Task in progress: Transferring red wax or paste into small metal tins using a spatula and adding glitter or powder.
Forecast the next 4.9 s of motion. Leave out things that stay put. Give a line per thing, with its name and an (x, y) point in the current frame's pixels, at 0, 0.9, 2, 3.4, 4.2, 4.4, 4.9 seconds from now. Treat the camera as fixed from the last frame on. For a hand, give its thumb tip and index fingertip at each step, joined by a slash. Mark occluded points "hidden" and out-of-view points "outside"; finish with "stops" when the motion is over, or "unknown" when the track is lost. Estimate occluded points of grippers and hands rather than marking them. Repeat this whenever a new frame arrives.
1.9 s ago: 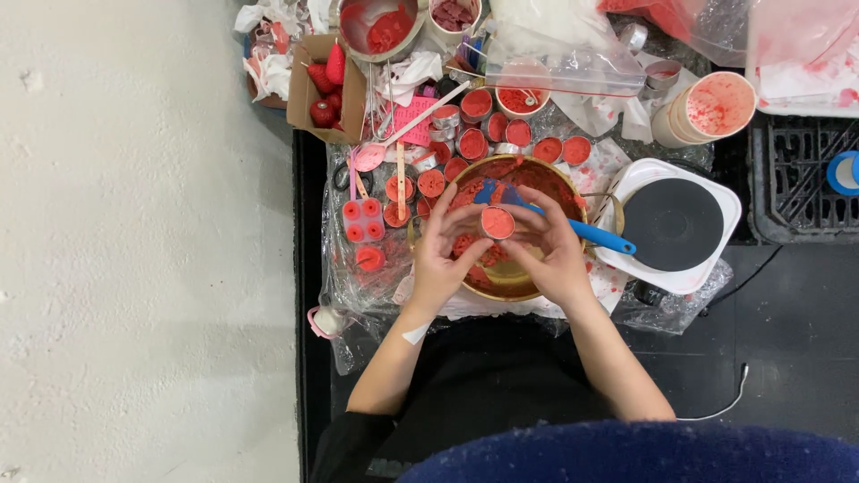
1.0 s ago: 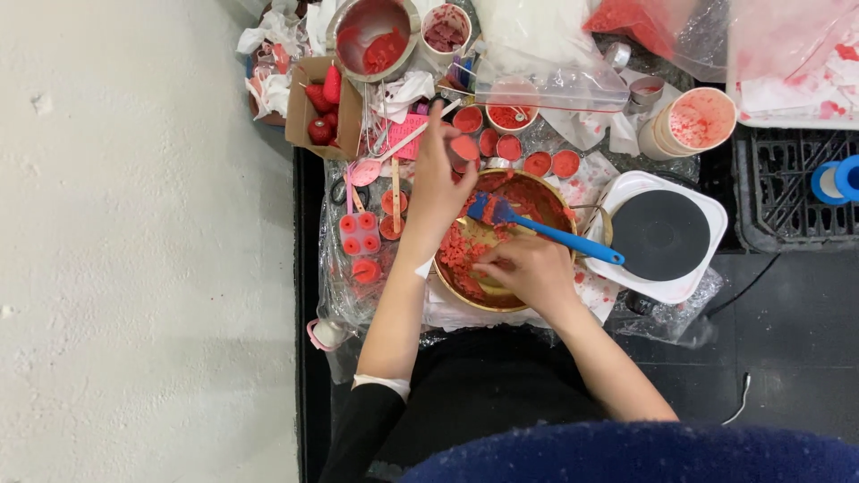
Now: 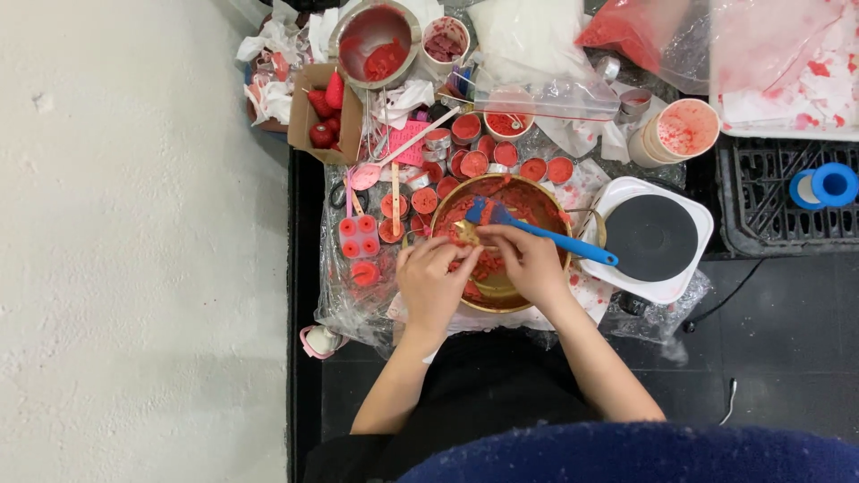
small metal tealight tin: (607, 67) (607, 67) (607, 67) (532, 206) (419, 244) (430, 240) (413, 245)
blue silicone spatula: (544, 235) (544, 235) (543, 232) (555, 249) (590, 202) (543, 229) (606, 231)
left hand: (475, 249)/(463, 252) (540, 267)/(509, 204) (465, 231)/(466, 206) (502, 233)/(488, 182) (412, 242)/(417, 227) (422, 237)/(426, 224) (407, 233)/(418, 226)
right hand: (496, 238)/(486, 229) (523, 224)/(478, 218) (536, 234)/(544, 223) (552, 213)/(541, 190) (548, 221)/(541, 209) (524, 250)/(496, 234) (572, 249)/(572, 241)

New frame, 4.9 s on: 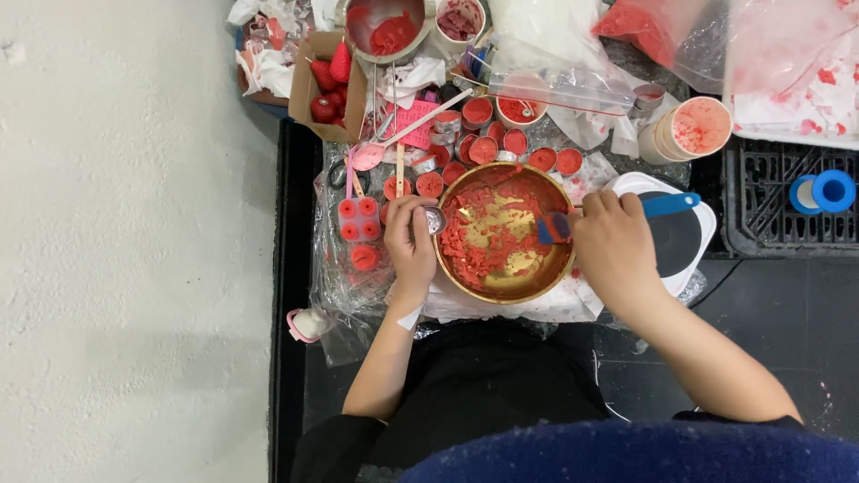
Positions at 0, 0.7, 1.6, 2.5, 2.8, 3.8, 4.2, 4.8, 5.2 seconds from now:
small metal tealight tin: (429, 220) (428, 220) (422, 223) (478, 240) (501, 228) (498, 229) (497, 225) (497, 227) (500, 220)
blue silicone spatula: (620, 215) (572, 239) (558, 199) stops
left hand: (419, 209)/(431, 202) (417, 207)/(428, 205) (406, 208)/(427, 211) (481, 245)/(467, 218) (507, 251)/(498, 210) (510, 252)/(500, 206) (497, 247)/(492, 199) (487, 231)/(490, 206) (492, 232)/(489, 198)
right hand: (584, 231)/(584, 223) (552, 253)/(518, 242) (503, 224)/(492, 192) (505, 240)/(504, 214) (507, 251)/(509, 211) (512, 234)/(513, 204) (508, 231)/(500, 203) (499, 232)/(497, 210) (504, 223)/(496, 200)

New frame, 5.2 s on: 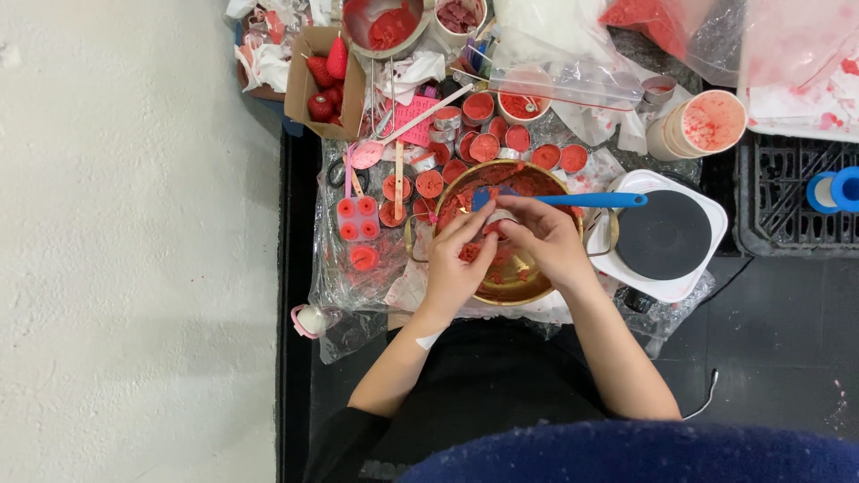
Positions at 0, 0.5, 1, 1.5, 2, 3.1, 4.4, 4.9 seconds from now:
small metal tealight tin: (501, 224) (508, 224) (506, 241) (508, 244) (502, 242) (499, 238) (499, 251) (493, 249)
left hand: (493, 235)/(490, 201) (514, 252)/(498, 203) (503, 264)/(507, 223) (500, 264)/(504, 233) (503, 259)/(494, 218) (499, 257)/(495, 223) (488, 273)/(502, 240) (488, 263)/(501, 225)
right hand: (506, 225)/(498, 201) (514, 218)/(503, 205) (500, 243)/(493, 222) (498, 253)/(487, 229) (498, 234)/(486, 219) (503, 234)/(492, 211) (488, 262)/(474, 226) (481, 258)/(471, 220)

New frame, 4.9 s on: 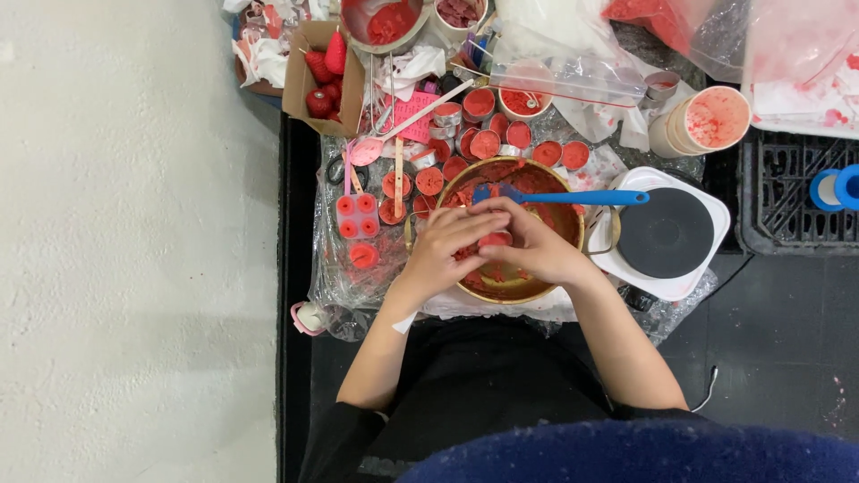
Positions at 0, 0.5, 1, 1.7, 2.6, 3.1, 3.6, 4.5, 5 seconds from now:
small metal tealight tin: (494, 243) (498, 244) (466, 229) (439, 206) (478, 220) (463, 215) (441, 204) (441, 205) (485, 225)
left hand: (489, 257)/(502, 219) (494, 265)/(507, 224) (484, 253)/(480, 208) (449, 220)/(433, 186) (478, 240)/(473, 202) (471, 234)/(466, 202) (446, 221)/(431, 181) (449, 222)/(433, 185) (491, 239)/(479, 202)
right hand: (482, 251)/(472, 213) (487, 248)/(479, 219) (507, 218)/(502, 197) (456, 259)/(451, 240) (485, 219)/(487, 203) (495, 227)/(491, 206) (453, 249)/(453, 240) (475, 269)/(464, 260) (512, 230)/(507, 215)

